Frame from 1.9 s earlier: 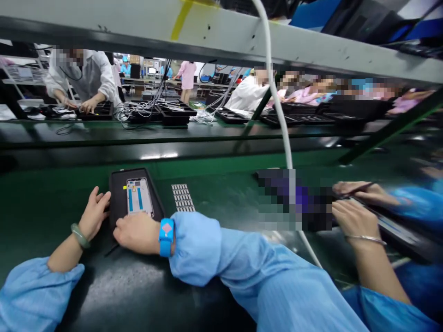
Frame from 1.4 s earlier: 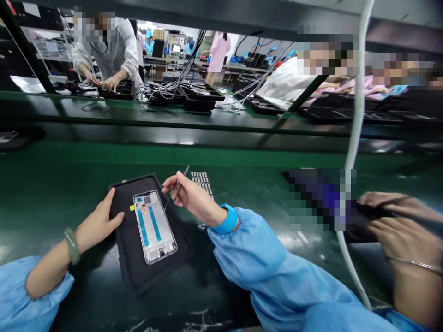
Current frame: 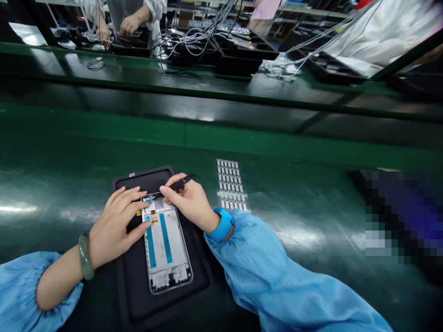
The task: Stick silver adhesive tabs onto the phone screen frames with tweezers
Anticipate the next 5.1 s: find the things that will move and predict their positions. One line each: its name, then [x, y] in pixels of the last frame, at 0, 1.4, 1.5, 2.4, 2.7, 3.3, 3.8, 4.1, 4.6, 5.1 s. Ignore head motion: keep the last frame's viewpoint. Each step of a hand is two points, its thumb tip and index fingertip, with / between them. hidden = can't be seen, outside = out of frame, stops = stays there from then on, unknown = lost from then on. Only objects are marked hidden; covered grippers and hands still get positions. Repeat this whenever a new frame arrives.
black tweezers: [175, 185] [180, 183] [185, 176] [169, 188] [168, 190] [160, 194] [170, 186] [167, 190] [163, 189] [158, 181]
left hand: [147, 222]/[151, 206] [150, 216]/[156, 203] [150, 216]/[155, 202] [151, 217]/[156, 199] [151, 216]/[155, 200] [150, 216]/[154, 201] [150, 216]/[156, 199] stops
right hand: [162, 187]/[166, 187] [164, 184]/[167, 182] [167, 178]/[170, 176] [158, 190]/[158, 188] [159, 192]/[157, 190] [154, 195]/[150, 195] [159, 190]/[159, 189] [158, 191]/[156, 189] [153, 191]/[151, 190] [153, 185]/[152, 183]

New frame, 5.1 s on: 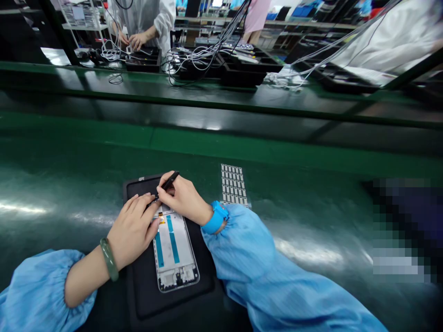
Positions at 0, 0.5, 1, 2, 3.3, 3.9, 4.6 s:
black tray with phone screen frame: [172, 249] [172, 249] [172, 249] [169, 231] [191, 126] [185, 127] [183, 129]
black tweezers: [166, 184] [170, 186] [174, 182] [188, 185] [212, 151] hidden hidden
left hand: [157, 219]/[163, 201] [158, 219]/[162, 202] [158, 218]/[163, 202] [150, 206]/[155, 192] [144, 203]/[149, 190] stops
right hand: [161, 189]/[160, 187] [164, 189]/[163, 188] [164, 187]/[165, 185] [194, 183]/[181, 180] [213, 152]/[208, 146] [207, 151]/[206, 146] [201, 152]/[200, 148]

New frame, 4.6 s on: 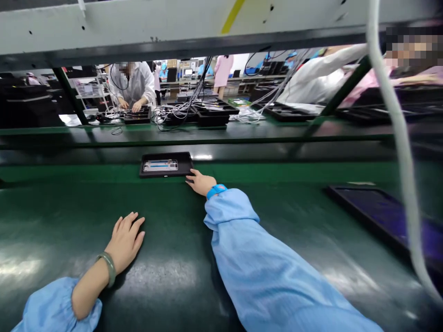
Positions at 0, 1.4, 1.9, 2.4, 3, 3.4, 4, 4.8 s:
black tray with phone screen frame: [167, 165] [134, 164] stops
clear sheet of silver adhesive tabs: hidden [202, 246] [200, 241] [199, 239] [194, 234] [194, 233] [198, 229] [202, 226]
black tweezers: hidden [203, 250] [207, 250] [207, 249] [207, 238] [208, 237] [211, 235] [214, 232]
left hand: [140, 231]/[144, 220] [191, 245]/[190, 227] [187, 240]/[191, 235] [186, 240]/[189, 240] [185, 237]/[189, 239] [185, 236]/[188, 236] [186, 233]/[189, 234] [186, 233]/[190, 236]
right hand: [187, 181]/[186, 178] [203, 242]/[193, 230] [202, 242]/[193, 231] [201, 242]/[194, 235] [202, 237]/[197, 230] [198, 235]/[196, 234] [198, 232]/[197, 234] [197, 232]/[200, 238]

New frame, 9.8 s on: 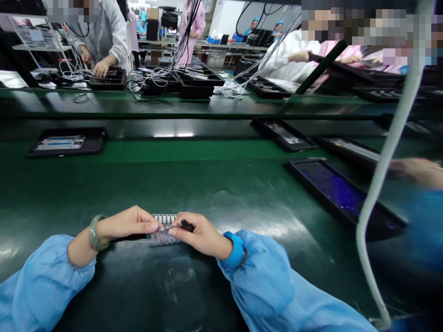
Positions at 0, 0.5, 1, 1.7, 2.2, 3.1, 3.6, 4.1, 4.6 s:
clear sheet of silver adhesive tabs: [165, 235] [164, 235] [164, 237] [163, 241] [162, 246] [160, 243] [160, 245] [159, 250] [165, 241]
black tweezers: [186, 226] [186, 226] [180, 227] [178, 231] [175, 243] [180, 237] [182, 240] [174, 248] [181, 240]
left hand: [159, 227]/[161, 239] [161, 223]/[169, 223] [167, 231]/[163, 233] [166, 235]/[160, 239] [168, 237]/[156, 245] [159, 240]/[157, 240] [156, 224]/[159, 241] [164, 242]/[158, 245] [159, 225]/[162, 237]
right hand: [169, 232]/[175, 235] [169, 230]/[177, 233] [166, 233]/[172, 237] [164, 241]/[166, 242] [160, 254]/[165, 251] [162, 246]/[171, 247] [163, 249]/[169, 247] [160, 258]/[166, 255] [164, 243]/[170, 249]

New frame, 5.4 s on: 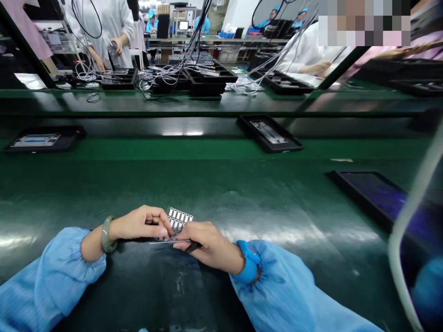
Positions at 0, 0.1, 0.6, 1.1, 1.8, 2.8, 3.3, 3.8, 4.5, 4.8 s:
black tray with phone screen frame: [269, 134] [269, 134] [269, 134] [269, 134] [269, 134] [269, 134] [269, 134] [215, 134] [175, 134] [134, 184]
clear sheet of silver adhesive tabs: [176, 238] [177, 231] stops
black tweezers: [193, 246] [196, 237] [194, 226] [221, 198] [207, 203] [207, 198] [277, 171] hidden hidden hidden
small silver adhesive tab: hidden hidden hidden hidden [183, 216] [186, 205] [253, 171] hidden hidden hidden
left hand: [168, 234]/[172, 229] [164, 222]/[174, 214] [175, 234]/[182, 208] [178, 239]/[179, 203] [178, 235]/[179, 205] [179, 236]/[179, 206] [201, 231]/[200, 203] [210, 228]/[204, 187] [173, 189]/[173, 172] [111, 176]/[120, 170]
right hand: [179, 246]/[176, 245] [182, 239]/[179, 235] [188, 239]/[181, 212] [217, 186]/[204, 200] [191, 201]/[193, 206] [197, 192]/[195, 195] [287, 159]/[268, 159] unknown

